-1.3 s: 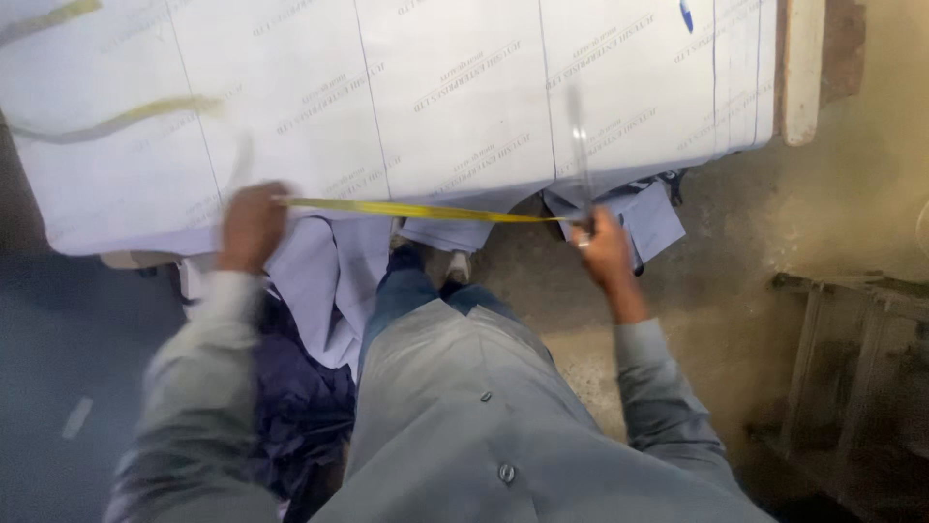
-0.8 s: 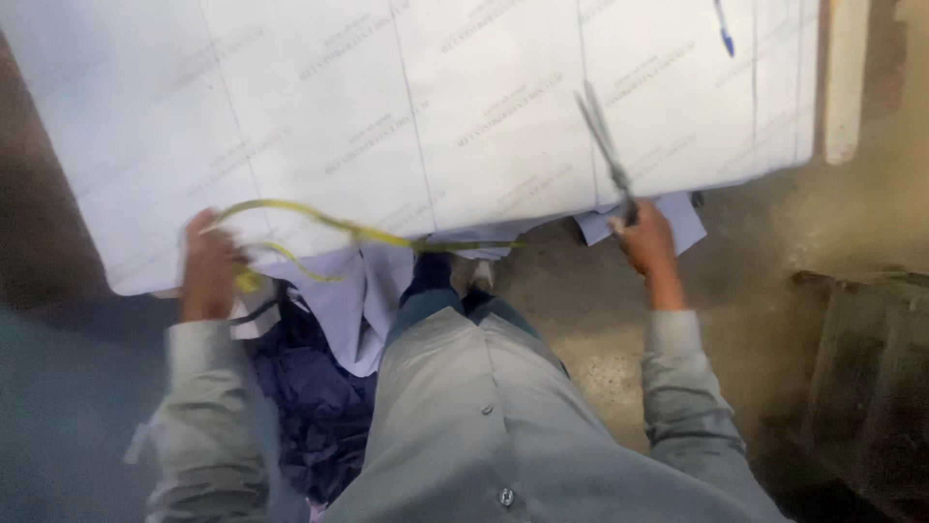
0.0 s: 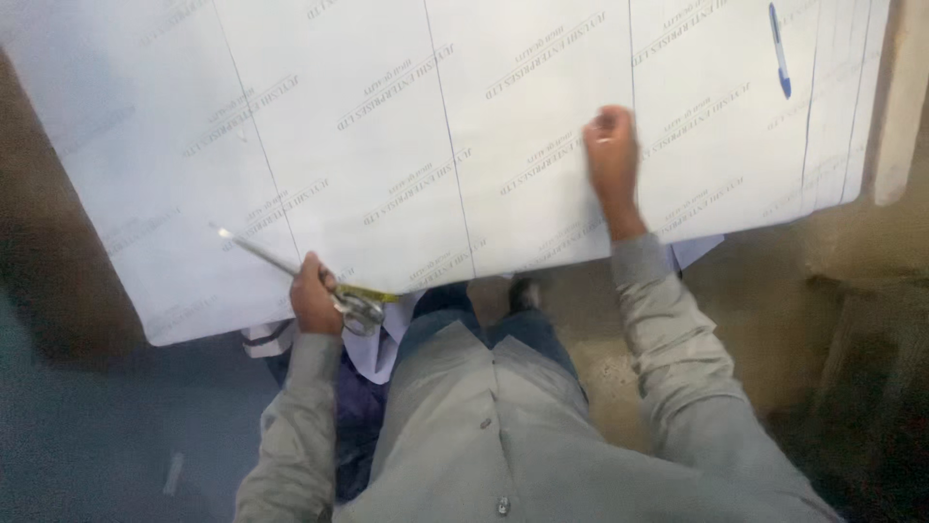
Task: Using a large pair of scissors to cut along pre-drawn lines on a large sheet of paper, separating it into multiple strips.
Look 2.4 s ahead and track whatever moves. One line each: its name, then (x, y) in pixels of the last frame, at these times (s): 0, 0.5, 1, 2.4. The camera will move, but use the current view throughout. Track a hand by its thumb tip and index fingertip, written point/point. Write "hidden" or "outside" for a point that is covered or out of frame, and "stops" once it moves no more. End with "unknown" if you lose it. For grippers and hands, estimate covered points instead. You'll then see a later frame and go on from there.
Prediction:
large metal scissors: (302, 276) (397, 334) (455, 344) (311, 404)
yellow measuring tape: (363, 293) (435, 324) (515, 317) (356, 392)
blue pen: (780, 51) (834, 50) (829, 215) (692, 325)
large white lined paper sheet: (457, 138) (457, 138) (457, 138) (470, 279)
left hand: (312, 259)/(325, 275) (413, 316)/(417, 318) (469, 326)/(472, 330) (317, 393)/(324, 398)
right hand: (588, 128)/(605, 109) (823, 66)/(846, 45) (823, 224)/(819, 225) (688, 313)/(682, 318)

